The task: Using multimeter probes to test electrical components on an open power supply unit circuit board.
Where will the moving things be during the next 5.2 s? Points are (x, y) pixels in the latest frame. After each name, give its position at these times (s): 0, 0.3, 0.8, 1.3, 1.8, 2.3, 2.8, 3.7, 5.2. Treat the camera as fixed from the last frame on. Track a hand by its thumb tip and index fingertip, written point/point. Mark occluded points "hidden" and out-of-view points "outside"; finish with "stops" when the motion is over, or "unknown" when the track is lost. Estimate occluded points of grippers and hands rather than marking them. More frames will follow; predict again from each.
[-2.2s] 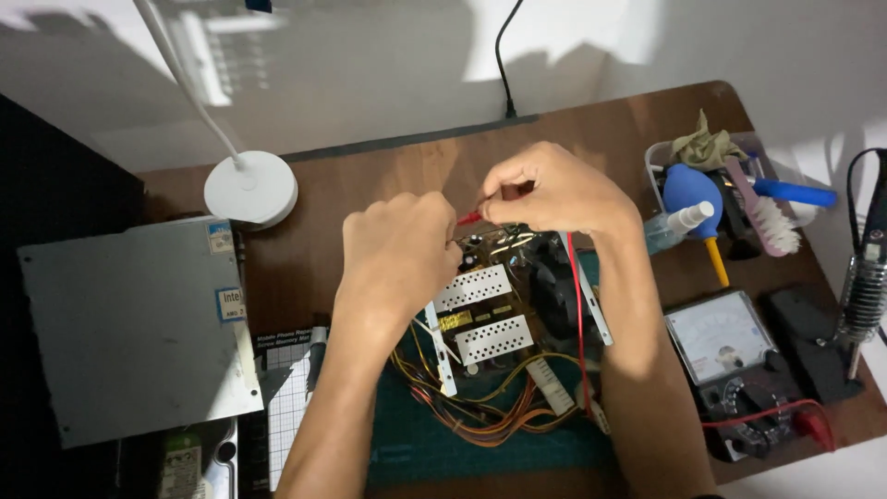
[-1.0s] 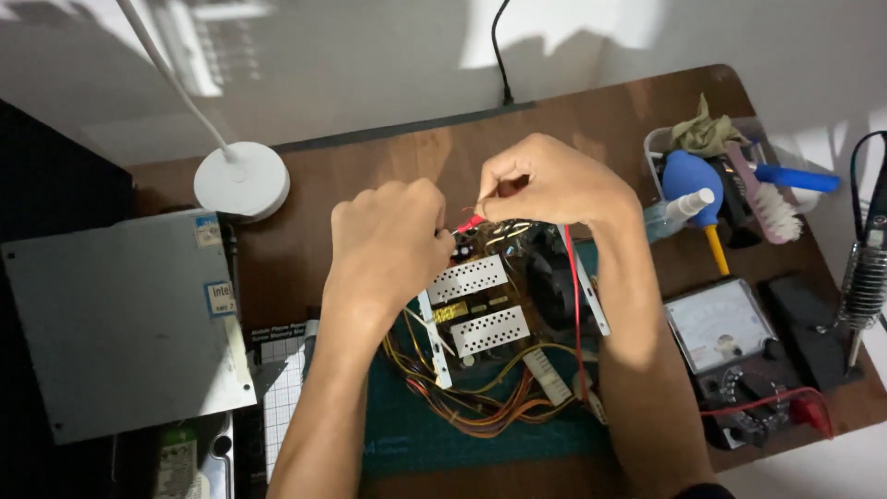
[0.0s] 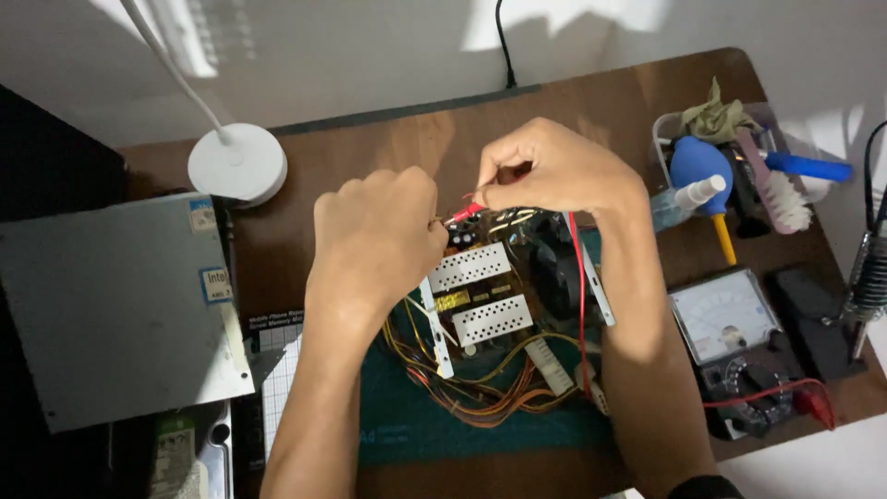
red multimeter probe: (491, 198) (491, 196) (496, 181) (494, 190) (495, 193) (489, 184) (486, 185) (496, 176) (492, 174)
left hand: (424, 226)/(409, 239) (427, 223)/(413, 236) (428, 226)/(421, 240) (426, 224)/(414, 239) (420, 224)/(410, 245) (432, 229)/(417, 239) (426, 225)/(416, 221) (410, 212)/(414, 234) (420, 205)/(416, 229)
right hand: (489, 205)/(480, 203) (481, 205)/(475, 205) (488, 179)/(476, 175) (484, 195)/(480, 195) (483, 198)/(483, 202) (483, 189)/(476, 185) (477, 194)/(476, 189) (478, 191)/(462, 185) (476, 183)/(462, 174)

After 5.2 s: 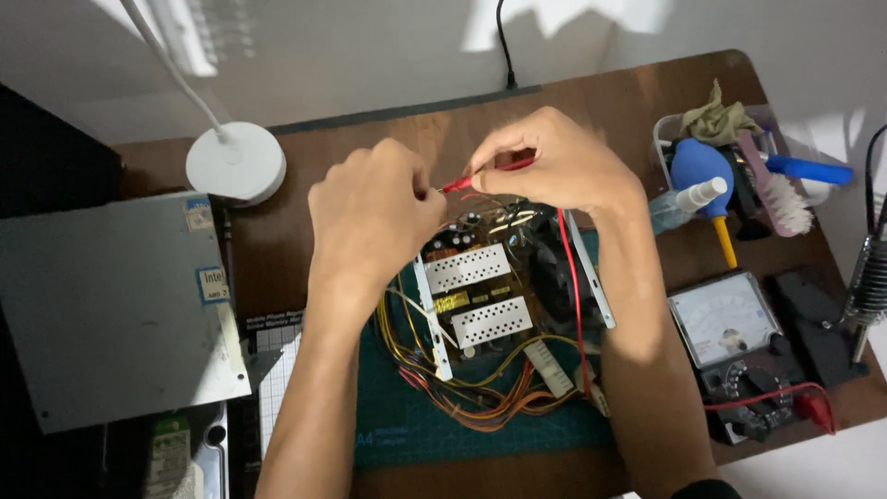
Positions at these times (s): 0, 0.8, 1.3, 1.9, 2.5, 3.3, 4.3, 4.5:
red multimeter probe: (492, 172) (484, 183) (486, 197) (481, 198) (486, 180) (488, 194) stops
left hand: (419, 203)/(415, 226) (393, 230)/(381, 251) (394, 231)/(388, 251) (394, 231)/(387, 248) (415, 219)/(404, 240) (410, 226)/(401, 240) (421, 214)/(408, 232) (422, 221)/(410, 231)
right hand: (476, 181)/(461, 171) (471, 207)/(456, 195) (478, 205)/(463, 206) (471, 211)/(459, 207) (469, 189)/(464, 192) (466, 190)/(479, 208) (464, 173)/(495, 201) (462, 174)/(492, 205)

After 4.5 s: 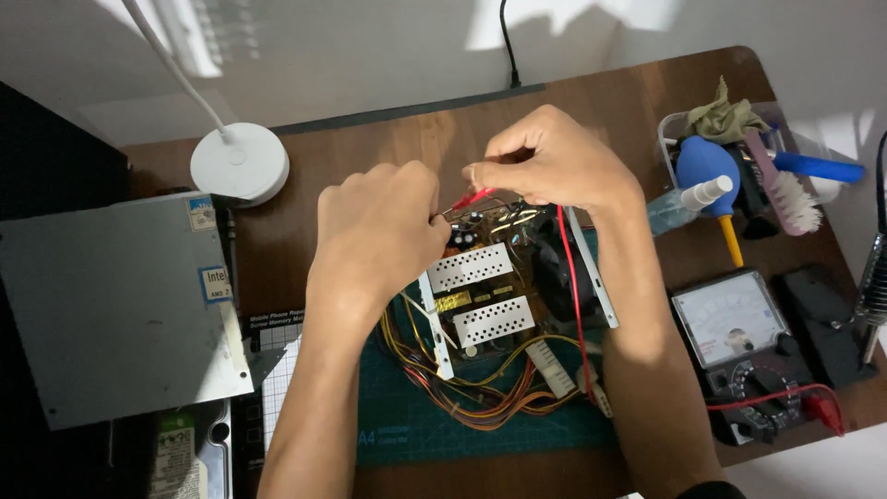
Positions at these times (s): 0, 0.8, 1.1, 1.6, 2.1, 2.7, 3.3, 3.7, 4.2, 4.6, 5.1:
left hand: (424, 220)/(411, 230) (426, 214)/(414, 229) (436, 216)/(427, 227) (442, 217)/(430, 221) (437, 214)/(425, 225) (435, 210)/(424, 221) (440, 211)/(424, 219) (435, 211)/(429, 227) (447, 218)/(450, 214) (441, 217)/(445, 217) (449, 229)/(443, 215)
right hand: (463, 173)/(494, 204) (467, 176)/(492, 206) (466, 166)/(527, 194) (476, 177)/(521, 200) (477, 176)/(525, 198) (466, 168)/(521, 197) (472, 174)/(533, 192) (469, 172)/(519, 199) (474, 170)/(536, 183) (482, 174)/(538, 179) (489, 175)/(502, 190)

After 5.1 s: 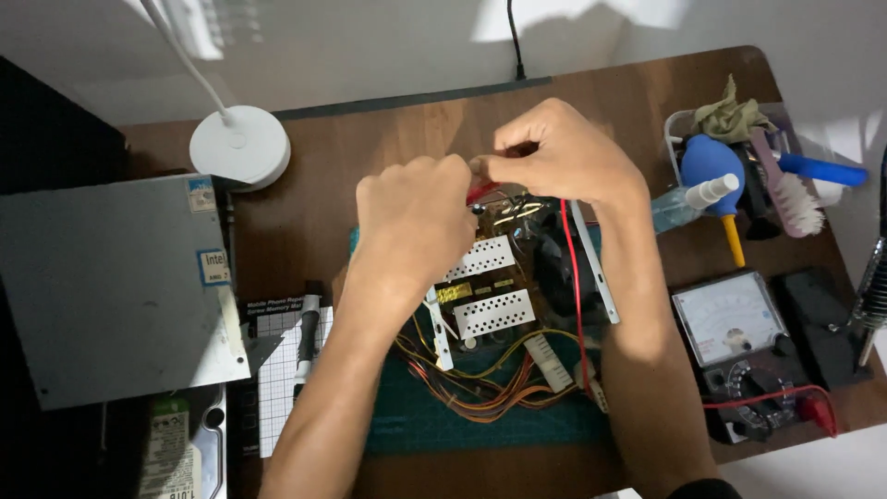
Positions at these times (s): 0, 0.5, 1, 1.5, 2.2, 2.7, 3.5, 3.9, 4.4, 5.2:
left hand: (453, 220)/(447, 206) (384, 217)/(360, 233) (388, 210)/(378, 242) (392, 209)/(393, 230) (397, 205)/(401, 232) (397, 204)/(398, 232) (415, 218)/(404, 226) (416, 215)/(413, 219) (411, 214)/(412, 224) (429, 224)/(424, 225)
right hand: (495, 166)/(508, 182) (479, 201)/(466, 189) (471, 197)/(463, 185) (467, 194)/(459, 185) (464, 199)/(455, 187) (466, 197)/(457, 191) (476, 187)/(473, 184) (482, 187)/(484, 194) (482, 191)/(488, 199) (485, 185)/(493, 186)

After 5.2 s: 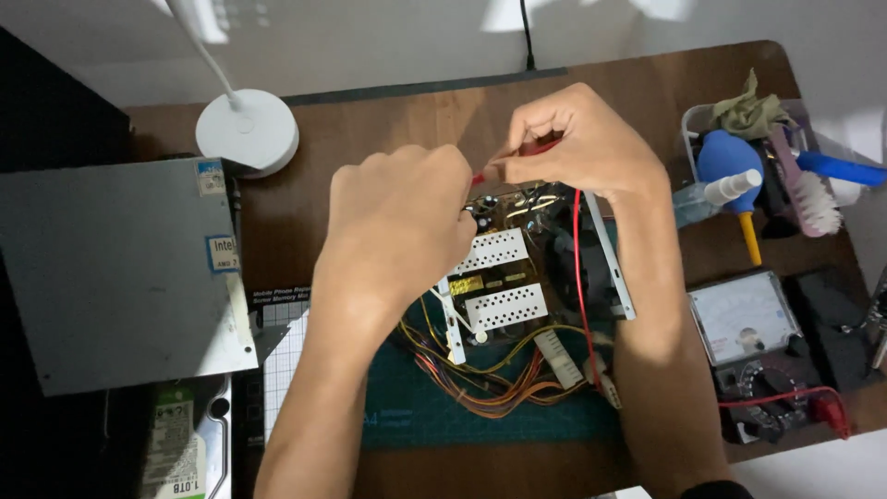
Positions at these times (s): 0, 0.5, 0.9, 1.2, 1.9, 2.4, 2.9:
left hand: (445, 214)/(439, 216) (439, 199)/(439, 207) (447, 204)/(432, 212) (449, 205)/(432, 216) (439, 205)/(432, 216) (446, 199)/(433, 207) (430, 192)/(428, 212)
right hand: (500, 176)/(509, 177) (504, 171)/(534, 180) (500, 178)/(525, 188) (502, 176)/(531, 188) (495, 176)/(526, 188) stops

